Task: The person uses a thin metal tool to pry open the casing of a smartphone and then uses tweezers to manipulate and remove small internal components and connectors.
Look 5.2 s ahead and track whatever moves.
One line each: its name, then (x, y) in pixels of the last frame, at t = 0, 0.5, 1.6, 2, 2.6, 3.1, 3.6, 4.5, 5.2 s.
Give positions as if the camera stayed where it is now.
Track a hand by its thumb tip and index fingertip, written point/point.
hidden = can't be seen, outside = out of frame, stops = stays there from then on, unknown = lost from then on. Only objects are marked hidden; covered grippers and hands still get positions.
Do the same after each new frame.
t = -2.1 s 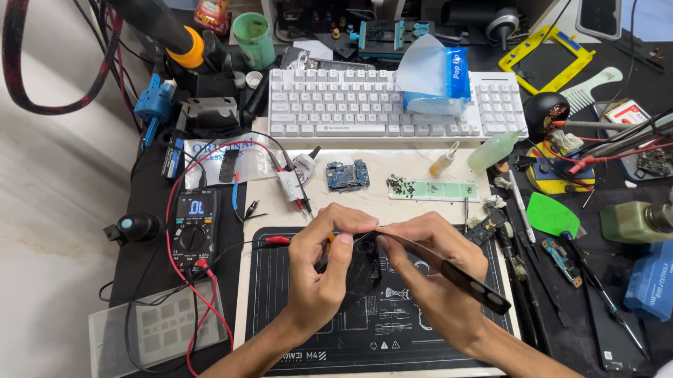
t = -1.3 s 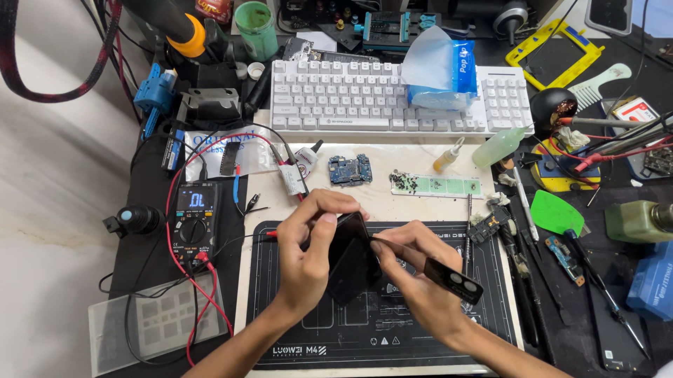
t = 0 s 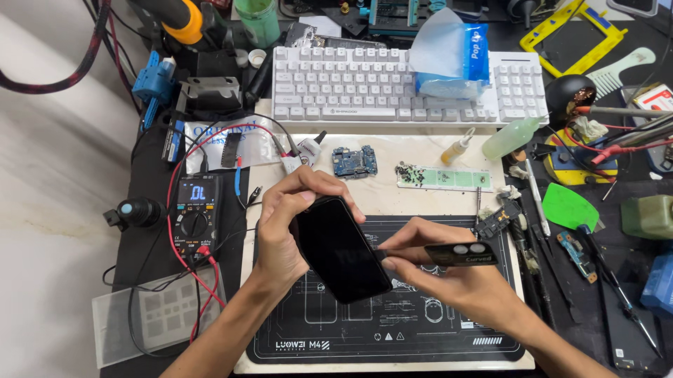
thin metal pry tool with black label: (436, 254) (437, 247) (419, 240) (413, 240) (405, 240) (405, 240) (424, 238) (403, 239) (428, 241)
right hand: (391, 269)/(389, 255) (390, 274)/(396, 267) (393, 272)/(394, 261) (394, 268)/(381, 256) (392, 261)/(373, 254) (389, 260)/(371, 255) (392, 266)/(385, 253) (387, 262)/(375, 255) (388, 259)/(388, 249)

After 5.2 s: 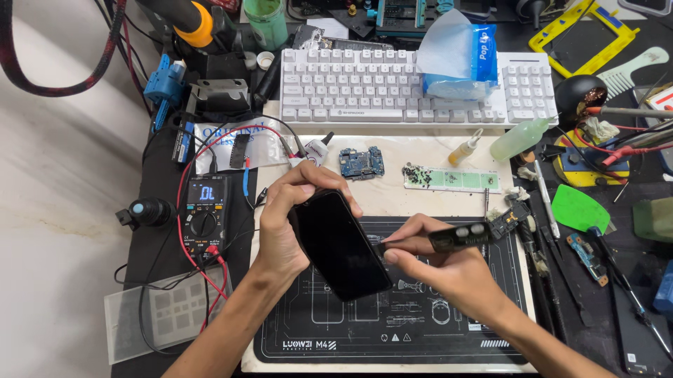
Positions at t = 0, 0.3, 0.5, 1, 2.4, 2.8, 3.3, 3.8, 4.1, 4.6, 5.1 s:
black smartphone: (339, 245) (342, 243) (344, 241) (344, 239) (342, 257) (343, 260) (337, 245) (345, 251) (347, 250) (346, 246) (351, 249)
thin metal pry tool with black label: (434, 240) (434, 262) (430, 263) (429, 242) (413, 239) (412, 240) (426, 231) (426, 232) (427, 239) stops
left hand: (307, 191)/(329, 191) (313, 194)/(334, 193) (318, 198)/(339, 195) (315, 191)/(336, 189) (312, 195)/(331, 204) (313, 196)/(330, 204) (308, 185)/(330, 186) (314, 175)/(334, 178) (313, 176)/(337, 179) (322, 189)/(343, 188) (332, 195)/(353, 197)
right hand: (394, 259)/(395, 248) (385, 259)/(387, 249) (387, 255)/(386, 245) (385, 247)/(383, 239) (397, 262)/(370, 236) (396, 264)/(368, 242) (392, 249)/(389, 244) (386, 248)/(387, 242) (385, 250)/(384, 247) (389, 248)/(386, 239) (386, 255)/(384, 250)

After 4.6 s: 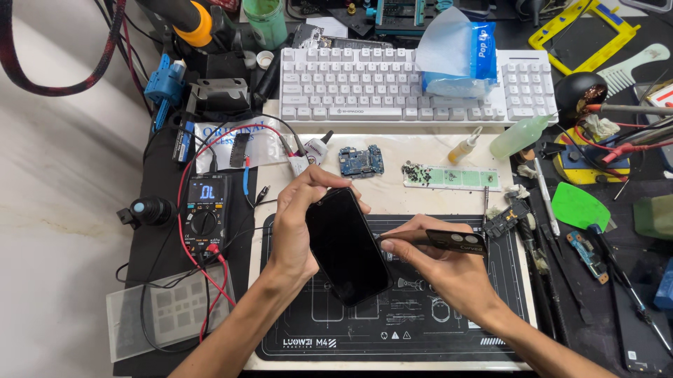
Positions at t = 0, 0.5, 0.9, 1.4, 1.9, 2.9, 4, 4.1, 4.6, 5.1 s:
black smartphone: (346, 247) (351, 250) (345, 247) (343, 249) (342, 249) (350, 255) (360, 259) (360, 260) (353, 259) (357, 263)
thin metal pry tool with black label: (431, 238) (427, 240) (424, 231) (428, 245) (430, 256) (448, 249) (444, 264) (445, 263) (436, 267) (447, 243)
left hand: (321, 190)/(342, 189) (332, 196)/(352, 198) (326, 192)/(348, 193) (324, 197)/(346, 197) (322, 198)/(344, 198) (330, 209)/(354, 209) (347, 226)/(370, 223) (346, 227)/(368, 224) (338, 212)/(362, 216) (349, 224)/(371, 227)
right hand: (389, 249)/(386, 240) (385, 255)/(384, 250) (386, 249)/(380, 236) (387, 253)/(386, 243) (387, 252)/(390, 248) (402, 233)/(402, 220) (387, 234)/(390, 222) (388, 234)/(390, 226) (383, 242)/(385, 236) (392, 251)/(394, 243)

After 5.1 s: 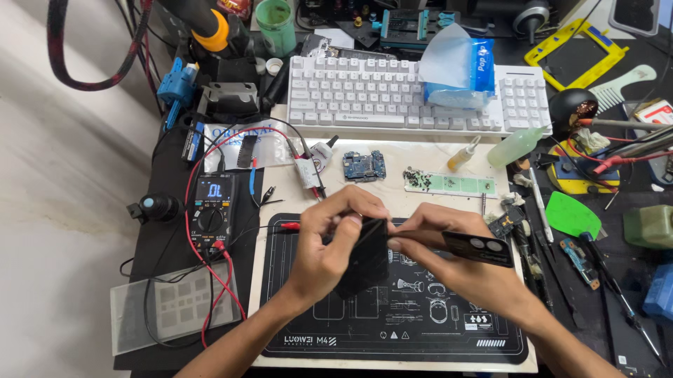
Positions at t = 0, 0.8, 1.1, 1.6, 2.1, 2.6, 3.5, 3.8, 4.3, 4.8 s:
thin metal pry tool with black label: (449, 243) (464, 258) (458, 252) (457, 256) (449, 260) (466, 253) (449, 264) (444, 262) (439, 263) (435, 266)
left hand: (357, 219)/(378, 223) (344, 207)/(365, 208) (351, 221)/(373, 221) (354, 222)/(376, 220) (353, 224)/(373, 222) (350, 219)/(373, 218) (356, 223)/(378, 221) (352, 217)/(371, 217) (350, 211)/(369, 212) (342, 202)/(363, 204)
right hand: (395, 249)/(398, 241) (409, 237)/(407, 223) (399, 230)/(400, 214) (398, 235)/(400, 219) (396, 236)/(400, 228) (412, 230)/(416, 220) (395, 234)/(399, 226) (392, 234)/(396, 229) (391, 244)/(396, 243) (387, 251)/(393, 249)

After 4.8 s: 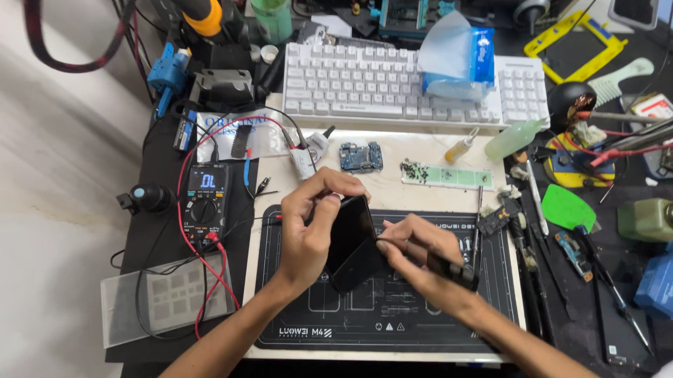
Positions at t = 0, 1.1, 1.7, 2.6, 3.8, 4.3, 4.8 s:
black smartphone: (352, 242) (348, 266) (318, 222) (394, 267) (369, 246) stops
thin metal pry tool with black label: (429, 260) (463, 263) (426, 249) (468, 236) (459, 257) (459, 259) (452, 270)
left hand: (335, 196)/(356, 198) (310, 188)/(327, 191) (255, 178)/(275, 161) (400, 252)/(399, 203) (363, 221)/(379, 207) (371, 232)/(386, 216) (360, 239)/(382, 224)
right hand: (381, 246)/(387, 243) (401, 278)/(410, 282) (376, 272)/(375, 270) (417, 258)/(421, 249) (400, 236)/(403, 221) (400, 237)/(402, 222) (394, 244)/(401, 230)

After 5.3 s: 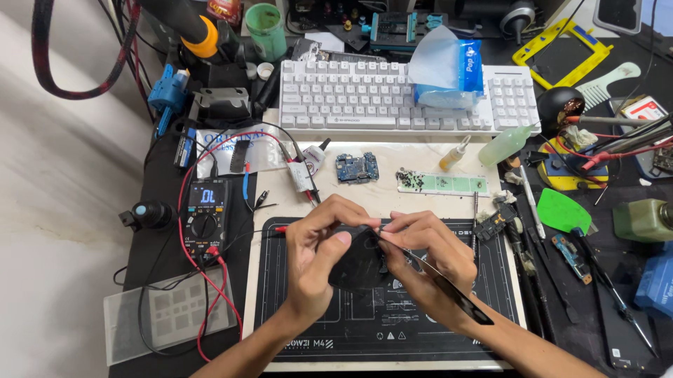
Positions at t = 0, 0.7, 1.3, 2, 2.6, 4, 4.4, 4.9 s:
black smartphone: (357, 256) (345, 247) (342, 245) (354, 256) (359, 261) (341, 245) (343, 247) (352, 253)
thin metal pry tool with black label: (434, 275) (426, 265) (439, 242) (433, 264) (438, 276) (437, 220) (438, 245) (429, 262)
left hand: (343, 242)/(369, 229) (322, 219)/(353, 211) (310, 207)/(341, 201) (340, 231)/(358, 226) (351, 243)/(366, 232) (313, 207)/(335, 199) (318, 213)/(342, 206) (335, 228)/(357, 218)
right hand: (379, 245)/(387, 233) (381, 243)/(391, 237) (399, 246)/(394, 230) (386, 249)/(387, 229) (382, 253)/(385, 234) (394, 232)/(390, 232) (387, 263)/(382, 233) (387, 242)/(385, 216)

